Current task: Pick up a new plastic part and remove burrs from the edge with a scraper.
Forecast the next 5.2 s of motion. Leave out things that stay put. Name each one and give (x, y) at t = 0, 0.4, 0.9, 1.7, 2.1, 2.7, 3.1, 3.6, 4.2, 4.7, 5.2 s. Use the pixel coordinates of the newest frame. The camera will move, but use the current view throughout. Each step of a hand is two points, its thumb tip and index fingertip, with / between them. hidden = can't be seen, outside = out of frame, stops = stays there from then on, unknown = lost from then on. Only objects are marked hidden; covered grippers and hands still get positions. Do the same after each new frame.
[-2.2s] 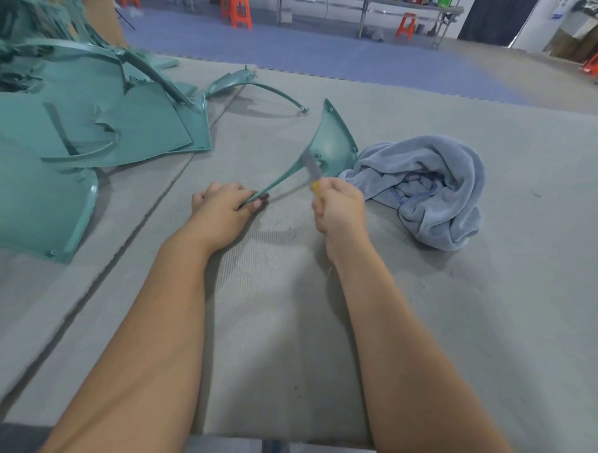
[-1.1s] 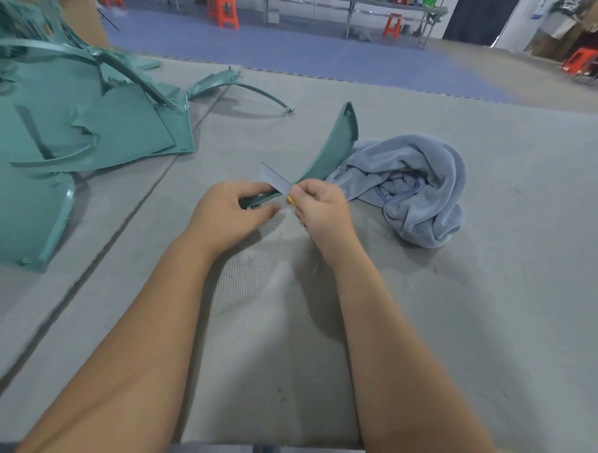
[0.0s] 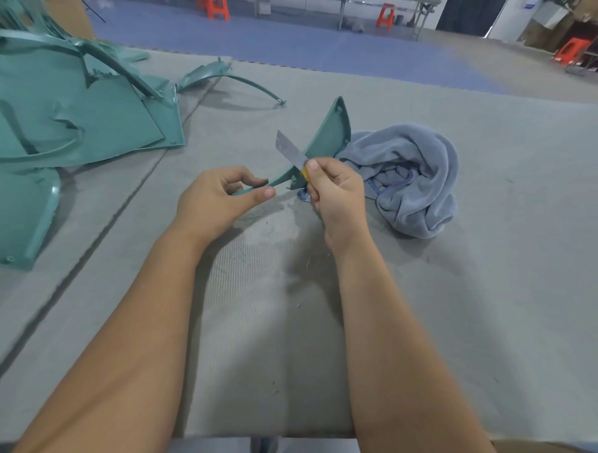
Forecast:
green plastic part with a long curved arm: (329, 138) (328, 152) (328, 166) (291, 145) (299, 140) (288, 168) (264, 155) (261, 151) (269, 148) stops
yellow-handled scraper: (301, 165) (356, 156) (362, 153) (366, 181) (335, 194) (343, 172) (313, 153) (314, 167) (323, 164) stops
left hand: (275, 188)/(268, 185) (269, 188)/(260, 197) (281, 197)/(262, 205) (242, 192)/(231, 191) (218, 169)/(218, 173) (265, 190)/(272, 176) (247, 180)/(247, 167) (249, 183)/(251, 160) (243, 173)/(253, 163) (246, 179)/(257, 171) (248, 178)/(260, 171)
right hand: (313, 163)/(307, 169) (356, 157)/(352, 161) (335, 149)/(355, 175) (361, 163)/(338, 167) (316, 181)/(308, 178) (334, 178)/(318, 174) (307, 155)/(302, 183) (326, 157)/(295, 172) (329, 164)/(319, 175) (325, 170)/(319, 183) (322, 164)/(315, 175)

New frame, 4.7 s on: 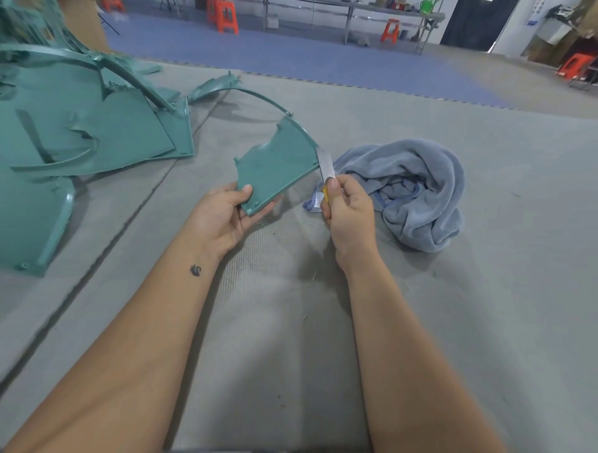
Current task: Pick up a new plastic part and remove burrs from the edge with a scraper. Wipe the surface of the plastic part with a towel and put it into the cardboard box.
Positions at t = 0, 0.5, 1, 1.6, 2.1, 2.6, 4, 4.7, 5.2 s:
green plastic part with a long curved arm: (278, 163) (279, 163) (277, 162) (274, 155) (265, 144) (234, 128) (273, 140) (300, 170) (309, 171)
yellow-handled scraper: (328, 179) (326, 176) (314, 183) (304, 193) (273, 209) (317, 190) hidden hidden hidden
blue-grey towel: (406, 190) (406, 190) (406, 190) (406, 190) (406, 190) (406, 190) (358, 197) (378, 200) (377, 195)
left hand: (253, 190)/(264, 183) (255, 190)/(267, 183) (254, 188)/(264, 181) (250, 181)/(261, 171) (253, 186)/(257, 170) (232, 172)/(230, 150) (281, 194)/(284, 169) (296, 220)/(308, 193) (292, 202)/(298, 174)
right hand: (331, 183)/(325, 196) (328, 177)/(322, 188) (315, 185)/(309, 195) (313, 180)/(300, 203) (280, 208)/(280, 217) (320, 190)/(314, 205) (301, 183)/(302, 191) (349, 171)/(344, 158) (378, 176)/(361, 166)

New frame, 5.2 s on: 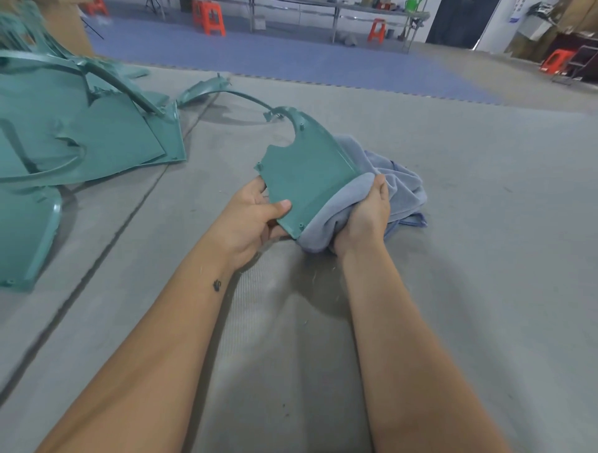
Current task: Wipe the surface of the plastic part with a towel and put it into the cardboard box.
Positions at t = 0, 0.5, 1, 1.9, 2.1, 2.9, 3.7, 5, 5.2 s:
green plastic part with a long curved arm: (305, 173) (275, 198) (240, 201) (243, 212) (253, 210) (270, 211) (245, 180) (247, 172) (274, 179)
blue-grey towel: (374, 194) (349, 192) (337, 199) (327, 203) (344, 201) (364, 201) (333, 205) (365, 209) (365, 209)
left hand: (288, 205)/(294, 176) (283, 175)/(289, 165) (214, 151)/(249, 154) (240, 144)/(251, 143) (273, 170)/(271, 133) (270, 202)/(278, 174) (235, 181)/(223, 172) (213, 160)/(203, 143) (244, 165)/(237, 146)
right hand: (373, 176)/(356, 166) (286, 175)/(287, 167) (265, 194)/(264, 201) (247, 190)/(252, 194) (279, 168)/(276, 167) (323, 144)/(323, 155) (261, 221)/(267, 231) (303, 184)/(286, 198) (300, 184)/(292, 191)

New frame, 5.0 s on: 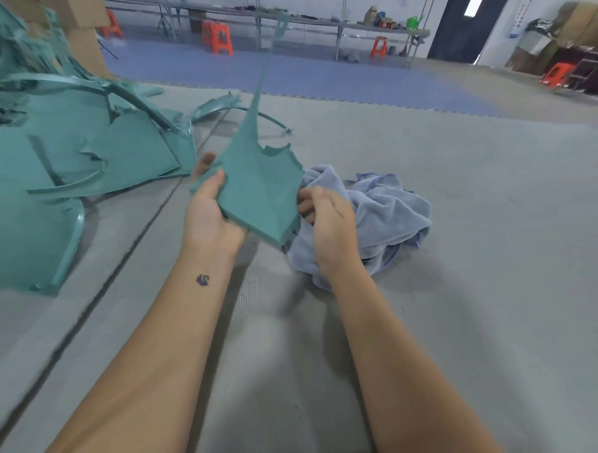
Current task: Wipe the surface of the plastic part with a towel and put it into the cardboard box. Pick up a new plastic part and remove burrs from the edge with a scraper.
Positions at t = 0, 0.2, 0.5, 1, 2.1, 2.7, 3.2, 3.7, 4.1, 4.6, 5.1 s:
green plastic part with a long curved arm: (260, 185) (285, 191) (365, 226) outside hidden hidden hidden hidden hidden hidden hidden
blue-grey towel: (369, 217) (369, 217) (369, 217) (369, 217) (369, 217) (356, 214) (373, 191) stops
green plastic part with a long curved arm: (36, 238) (36, 238) (36, 238) (36, 238) (36, 238) (36, 238) (36, 238) outside (36, 182) (252, 203) (260, 215)
green plastic part with a long curved arm: hidden hidden hidden hidden hidden hidden hidden hidden hidden (221, 144) (234, 143)
left hand: (228, 173)/(219, 158) (257, 178)/(250, 160) (329, 189)/(344, 194) outside (578, 321)/outside (194, 213)/(207, 210) (74, 225)/(64, 199) outside (28, 122)/(21, 91) (225, 215)/(228, 187) (241, 207)/(247, 197)
right hand: (313, 196)/(297, 209) (310, 195)/(303, 203) (409, 222)/(397, 239) outside outside/(583, 314) (318, 200)/(323, 198) (223, 200)/(229, 176) (237, 216)/(233, 212) (199, 197)/(187, 195) (275, 193)/(311, 170) (245, 262)/(244, 235)

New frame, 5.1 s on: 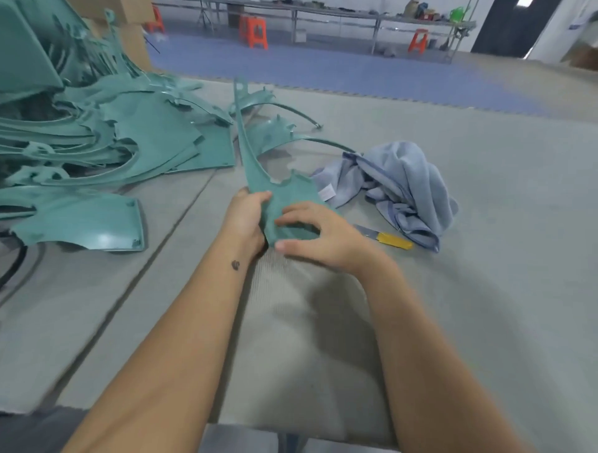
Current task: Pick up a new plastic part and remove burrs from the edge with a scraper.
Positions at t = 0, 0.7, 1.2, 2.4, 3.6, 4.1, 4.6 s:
yellow-handled scraper: (385, 238) (371, 199) (339, 191) (335, 184) (343, 195) (343, 195) (359, 189)
green plastic part with a long curved arm: (292, 205) (295, 201) (297, 180) (326, 203) (304, 183) (304, 185) (315, 184)
left hand: (272, 198)/(278, 189) (259, 192)/(264, 179) (276, 188)/(284, 180) (286, 152)/(332, 185) (268, 190)/(281, 181) (268, 190)/(280, 182) (275, 192)/(286, 185)
right hand: (274, 249)/(274, 224) (374, 212)/(376, 217) (335, 183)/(331, 185) (329, 182)/(313, 177) (350, 196)/(346, 215) (351, 198)/(345, 217) (372, 183)/(339, 192)

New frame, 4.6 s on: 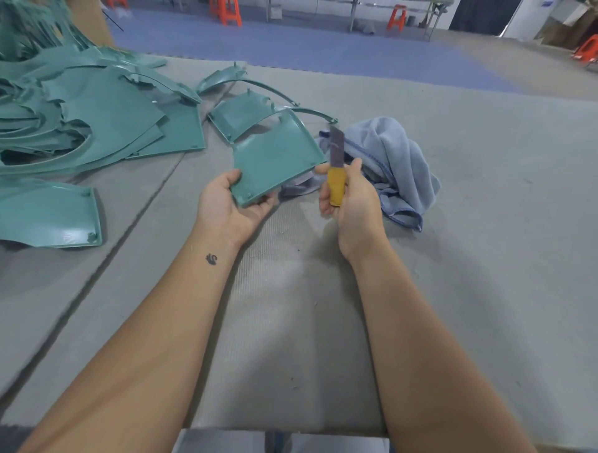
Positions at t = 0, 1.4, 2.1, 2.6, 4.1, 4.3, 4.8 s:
yellow-handled scraper: (336, 168) (292, 200) (333, 175) (294, 196) (319, 180) (293, 201) (336, 168)
green plastic part with a long curved arm: (277, 157) (283, 144) (289, 159) (288, 155) (286, 158) stops
left hand: (246, 175)/(257, 166) (263, 176)/(276, 163) (264, 183)/(277, 171) stops
right hand: (350, 161)/(315, 172) (303, 191)/(300, 203) (334, 175)/(328, 184) (304, 190)/(300, 204) (325, 175)/(322, 192) (295, 193)/(297, 208) (343, 169)/(338, 170)

